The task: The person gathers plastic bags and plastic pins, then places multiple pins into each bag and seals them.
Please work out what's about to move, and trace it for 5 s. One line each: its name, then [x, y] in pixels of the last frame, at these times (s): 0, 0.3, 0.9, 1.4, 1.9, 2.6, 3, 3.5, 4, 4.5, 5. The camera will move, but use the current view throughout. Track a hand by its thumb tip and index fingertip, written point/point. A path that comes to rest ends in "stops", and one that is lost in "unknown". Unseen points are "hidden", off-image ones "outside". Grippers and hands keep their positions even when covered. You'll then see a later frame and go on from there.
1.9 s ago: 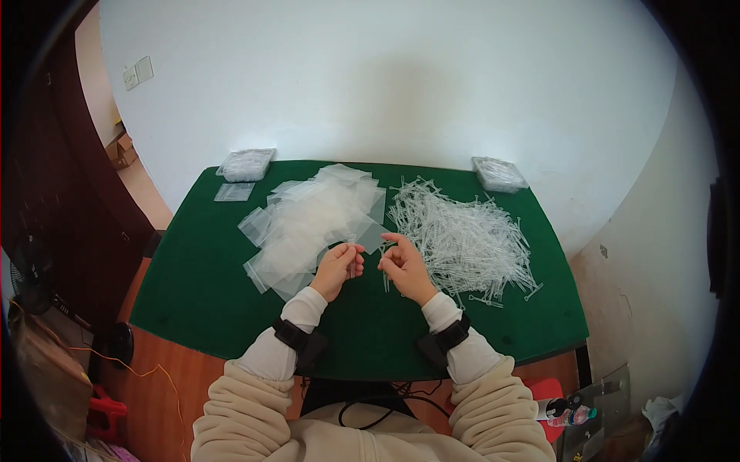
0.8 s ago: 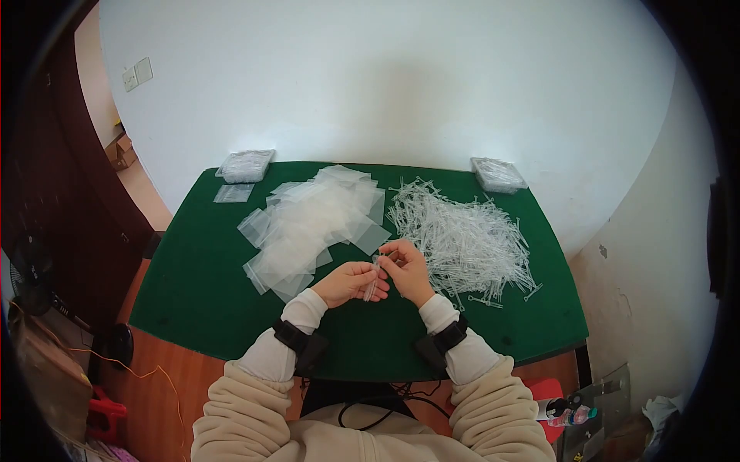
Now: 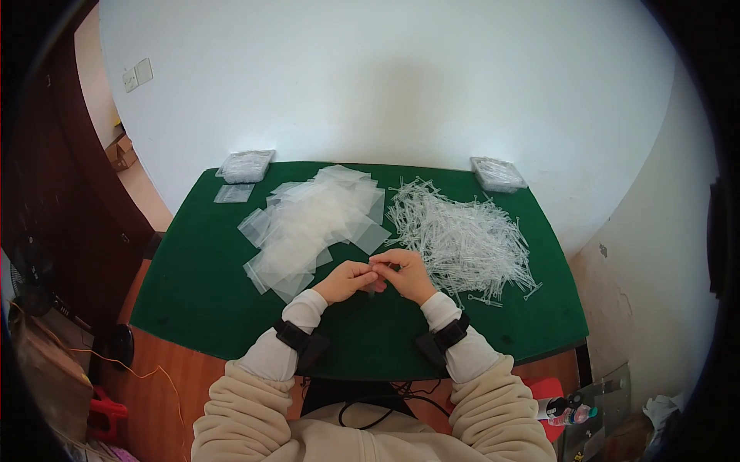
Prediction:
bunch of clear plastic pins: [372, 278] [373, 278] [373, 277] [368, 271] [360, 263] [362, 265] [370, 278] [370, 278] [372, 280] [370, 280] [363, 267]
clear plastic pin: hidden hidden [405, 256] [404, 257] [404, 257] [390, 271] [382, 276] [376, 277] hidden hidden hidden
left hand: [375, 278]/[384, 282] [375, 277]/[384, 281] [377, 276]/[383, 281] [372, 265]/[379, 267] [361, 252]/[371, 259] [362, 254]/[372, 260] [375, 269]/[384, 278] [375, 268]/[383, 279] [375, 273]/[384, 280] [374, 271]/[383, 281] [363, 254]/[372, 262]
right hand: [377, 266]/[375, 259] [376, 267]/[373, 258] [402, 260]/[412, 251] [406, 260]/[410, 260] [405, 259]/[410, 259] [390, 256]/[389, 246] [383, 258]/[382, 254] [381, 258]/[382, 254] [379, 261]/[377, 255] [378, 262]/[375, 256] [403, 287]/[397, 260]

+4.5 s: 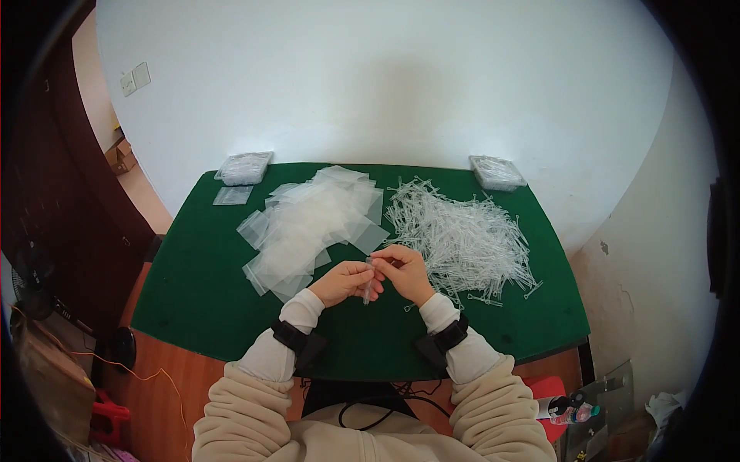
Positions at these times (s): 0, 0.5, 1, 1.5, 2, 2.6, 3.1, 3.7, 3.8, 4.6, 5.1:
bunch of clear plastic pins: [368, 281] [360, 268] [357, 264] [356, 263] [366, 278] [371, 282] [371, 284] [367, 282] [366, 282] [347, 261] [345, 259]
clear plastic pin: hidden hidden [412, 272] [396, 250] [384, 264] [377, 278] hidden hidden hidden hidden hidden
left hand: [372, 272]/[381, 281] [360, 255]/[370, 262] [356, 250]/[366, 258] [355, 250]/[365, 257] [371, 268]/[379, 274] [376, 274]/[384, 283] [375, 276]/[383, 282] [373, 271]/[379, 279] [371, 270]/[378, 278] [345, 242]/[353, 246] [343, 242]/[351, 248]
right hand: [376, 263]/[373, 256] [401, 287]/[395, 260] [419, 296]/[417, 281] [395, 258]/[393, 246] [387, 254]/[383, 252] [384, 256]/[382, 255] [380, 262]/[378, 260] [379, 262]/[377, 258] [378, 262]/[376, 258] [412, 247]/[417, 242] [413, 253]/[420, 252]

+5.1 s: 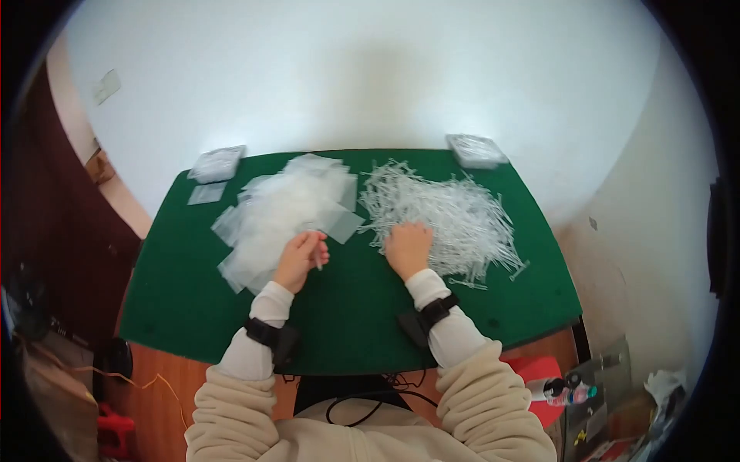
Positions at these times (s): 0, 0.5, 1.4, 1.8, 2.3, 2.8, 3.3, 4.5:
bunch of clear plastic pins: [317, 251] [313, 248] [306, 245] [335, 263] [341, 265] stops
clear plastic pin: hidden [386, 237] [341, 254] [339, 261] [347, 255] hidden hidden hidden
right hand: [389, 239]/[396, 238] [386, 240]/[393, 242] [356, 248]/[352, 248] [348, 261]/[345, 256] [356, 246]/[353, 232] [352, 251]/[350, 238] [348, 259]/[349, 243] [347, 261]/[349, 245]

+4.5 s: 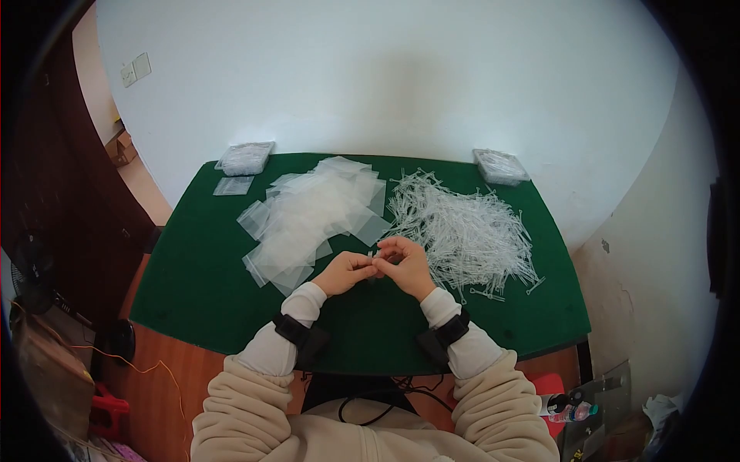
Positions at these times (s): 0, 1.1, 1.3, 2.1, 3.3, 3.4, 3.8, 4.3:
bunch of clear plastic pins: [372, 267] [374, 267] [374, 267] [359, 252] [348, 247] [348, 247] [345, 246] [343, 244]
clear plastic pin: hidden hidden hidden [415, 267] [404, 282] stops
left hand: [376, 271]/[380, 272] [376, 263]/[386, 265] [377, 264]/[386, 267] [364, 248]/[372, 251] [350, 240]/[356, 247] [351, 240]/[356, 247] [347, 239]/[352, 244] [344, 236]/[352, 241]
right hand: [377, 263]/[379, 248] [383, 252]/[384, 242] [383, 253]/[383, 242] [409, 239]/[413, 231] [414, 255]/[417, 251] [414, 255]/[417, 251] [412, 252]/[413, 251] [406, 248]/[406, 248]

